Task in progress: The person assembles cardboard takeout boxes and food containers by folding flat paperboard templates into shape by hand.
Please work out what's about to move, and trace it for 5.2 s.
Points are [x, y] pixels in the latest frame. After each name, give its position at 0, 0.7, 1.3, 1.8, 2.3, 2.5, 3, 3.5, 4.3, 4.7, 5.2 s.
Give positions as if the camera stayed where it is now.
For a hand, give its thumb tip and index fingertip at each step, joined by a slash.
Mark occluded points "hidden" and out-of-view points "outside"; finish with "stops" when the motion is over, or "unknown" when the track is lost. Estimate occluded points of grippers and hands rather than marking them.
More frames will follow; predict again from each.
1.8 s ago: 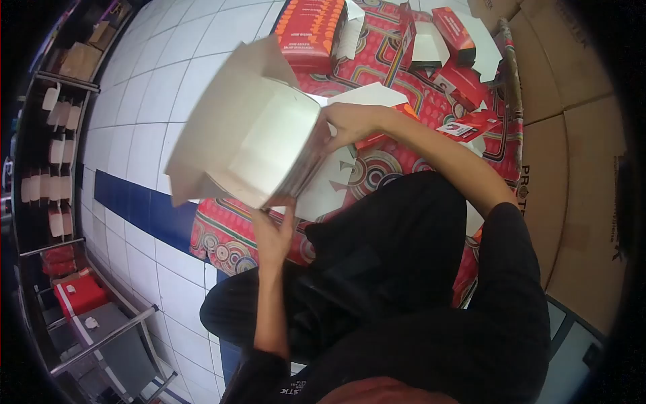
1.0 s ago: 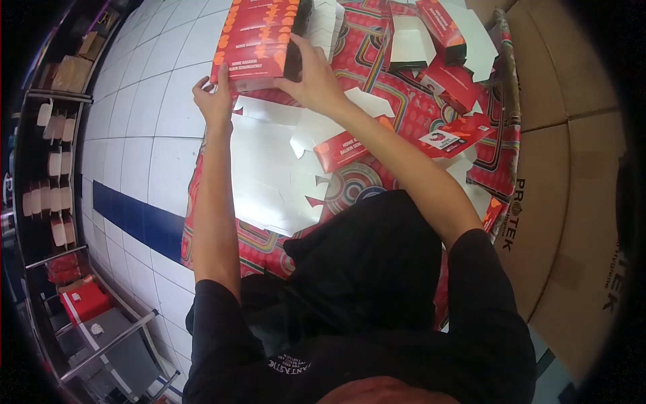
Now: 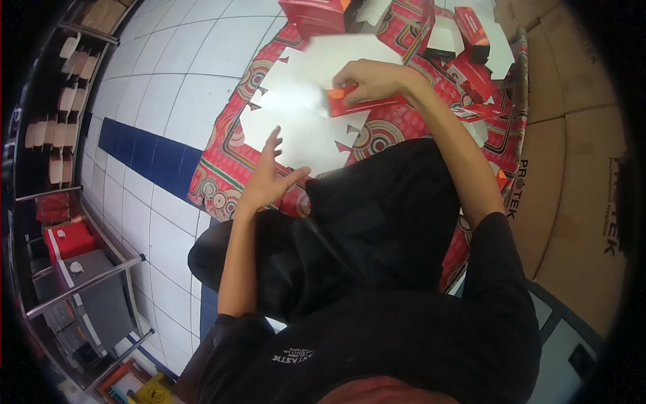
red and green takeout box: [355, 81] [284, 141] [263, 144] [266, 142] [284, 143] [288, 142] [292, 139] [311, 117] [265, 133] [269, 132] [271, 133]
red and green takeout box: [476, 114] [461, 123] [455, 113] [451, 106] [450, 102] [460, 122] [465, 104] stops
red and green takeout box: [479, 36] [479, 36] [479, 36] [479, 36] [479, 36] [479, 36] [479, 36] [462, 43] [372, 110] [375, 113] [395, 102]
left hand: [308, 174]/[280, 127] [280, 148]/[245, 125] [264, 152]/[230, 135] [258, 150]/[233, 134] [272, 152]/[244, 135] [273, 151]/[247, 133] [276, 151]/[250, 134] [292, 139]/[267, 117] [241, 143]/[224, 141] [246, 140]/[228, 138] [243, 143]/[230, 140]
right hand: [347, 104]/[342, 94] [467, 130]/[465, 125] [436, 117]/[429, 119] [456, 146]/[456, 137] [440, 134]/[448, 121] [440, 148]/[446, 139] [488, 77]/[494, 74] [446, 32]/[448, 33] [407, 157]/[412, 151] [408, 152]/[415, 148] [414, 143]/[420, 138]

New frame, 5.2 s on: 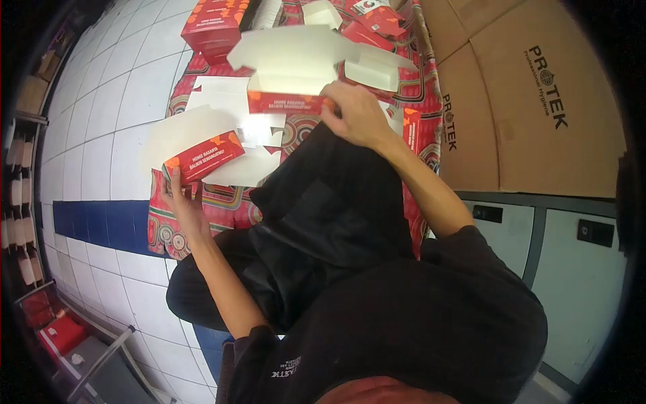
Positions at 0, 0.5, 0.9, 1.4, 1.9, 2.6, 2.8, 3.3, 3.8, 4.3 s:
red and green takeout box: [198, 150] [201, 150] [200, 150] [198, 151] [199, 151] [198, 151] [197, 150] [195, 150] [238, 157] [365, 15]
red and green takeout box: [293, 79] [391, 37] [386, 45] stops
red and green takeout box: [407, 127] [407, 127] [409, 132] [416, 138] [408, 109] outside outside outside [276, 64] [276, 64]
left hand: [178, 169]/[166, 175] [178, 169]/[169, 172] [179, 170]/[169, 174] [178, 169]/[167, 174] [178, 167]/[168, 173] [176, 168]/[168, 173] [175, 169]/[167, 173] [173, 168]/[166, 171] [202, 167]/[203, 146] [269, 180]/[249, 156]
right hand: [326, 111]/[330, 105] [400, 72]/[415, 49] [412, 121]/[414, 103] [418, 121]/[411, 107] [431, 94]/[425, 82] [484, 27]/[464, 16] [485, 19]/[462, 9] [473, 22]/[453, 9] [288, 158]/[285, 147] [376, 35]/[384, 24]

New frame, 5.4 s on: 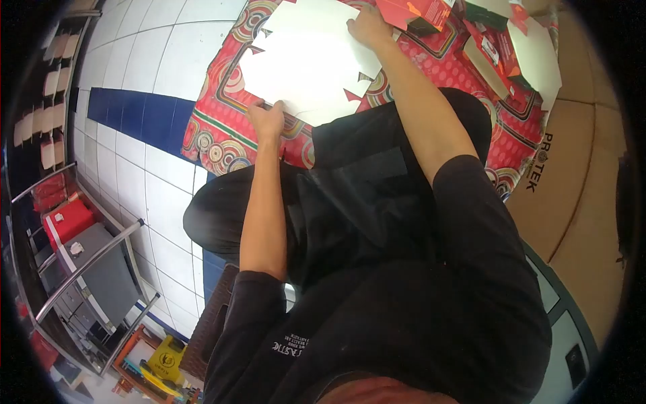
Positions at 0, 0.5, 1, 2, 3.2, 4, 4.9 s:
stack of flat paperboard templates: [308, 59] [317, 62] [294, 51] [256, 54] [280, 73] [274, 75] [270, 74]
left hand: [280, 103]/[263, 103] [294, 118]/[276, 107] [266, 109]/[256, 105] [210, 92]/[185, 87] [231, 84]/[212, 70] [287, 130]/[270, 116] [284, 131]/[273, 114]
right hand: [348, 22]/[365, 7] [358, 26]/[372, 9] [318, 20]/[319, 6] [328, 41]/[316, 18] [331, 66]/[332, 73] [346, 70]/[338, 64] [322, 101]/[309, 92]

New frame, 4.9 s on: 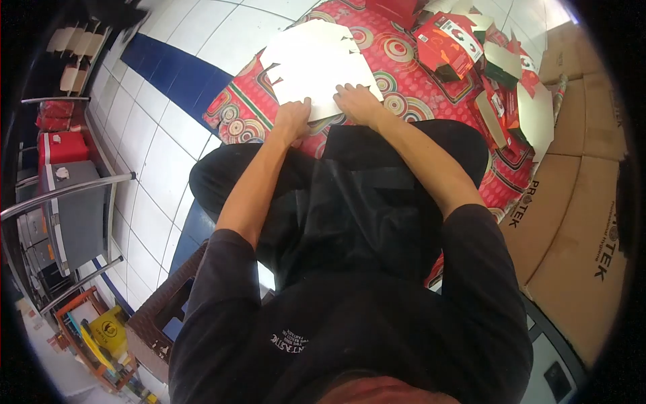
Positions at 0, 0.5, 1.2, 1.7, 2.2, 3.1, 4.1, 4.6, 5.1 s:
stack of flat paperboard templates: [317, 71] [318, 72] [317, 73] [319, 69] [316, 66] [313, 63] [318, 93] [315, 75] [320, 78]
left hand: [307, 125]/[303, 108] [309, 125]/[304, 105] [299, 117]/[303, 106] [303, 116]/[307, 104] [309, 118]/[309, 104] [310, 112]/[310, 103] [310, 143]/[308, 129] [296, 107]/[309, 100] [293, 76]/[301, 50]
right hand: [348, 110]/[341, 99] [381, 105]/[371, 87] [379, 101]/[372, 93] [353, 109]/[348, 99] [344, 112]/[344, 106] [342, 94]/[342, 93] [346, 135]/[336, 118] [337, 100]/[337, 95] [330, 71]/[323, 58]

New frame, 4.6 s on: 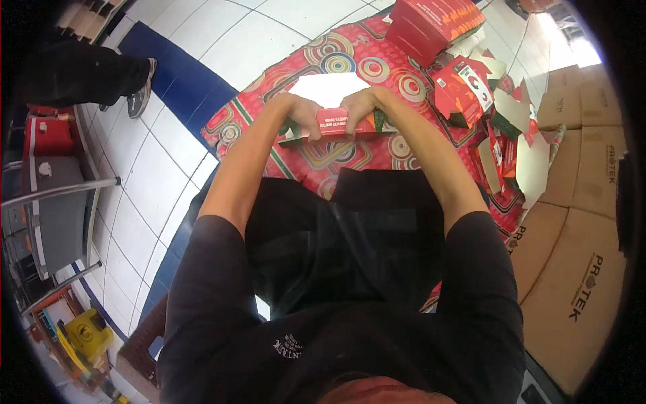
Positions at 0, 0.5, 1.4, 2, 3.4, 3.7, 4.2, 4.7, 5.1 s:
stack of flat paperboard templates: [332, 109] [332, 110] [331, 109] [330, 118] [330, 149] [333, 153] [333, 155] [336, 155] [334, 144]
left hand: [309, 142]/[321, 134] [304, 103]/[316, 75] [307, 101]/[319, 69] [320, 157]/[322, 139] [329, 197]/[350, 150] [329, 195]/[351, 155] [328, 186]/[346, 161] [321, 193]/[317, 186] [297, 171]/[281, 172]
right hand: [352, 140]/[350, 132] [344, 104]/[337, 87] [308, 104]/[315, 88] [345, 71]/[351, 54] [334, 105]/[331, 94] [339, 130]/[337, 124] [345, 156]/[329, 137] [343, 153]/[335, 140] [390, 94]/[402, 86]

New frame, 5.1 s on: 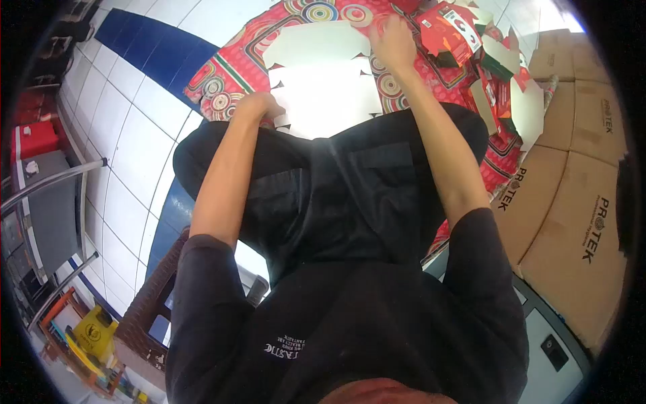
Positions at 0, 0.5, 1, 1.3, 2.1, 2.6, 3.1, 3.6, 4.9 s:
stack of flat paperboard templates: [321, 83] [320, 66] [321, 59] [320, 55] [319, 54] [320, 54] [319, 55] [320, 56] [314, 66]
left hand: [284, 113]/[268, 117] [288, 96]/[284, 101] [284, 87]/[278, 88] [281, 84]/[274, 71] [279, 86]/[268, 69] [287, 79]/[262, 69] [286, 78]/[262, 68] [283, 79]/[265, 73] [283, 80]/[269, 76]
right hand: [375, 28]/[387, 23] [363, 74]/[371, 67] [357, 67]/[373, 51] [366, 85]/[364, 49] [367, 85]/[363, 50] [367, 83]/[373, 52] [357, 66]/[368, 58] [353, 64]/[367, 66] [336, 57]/[344, 54]

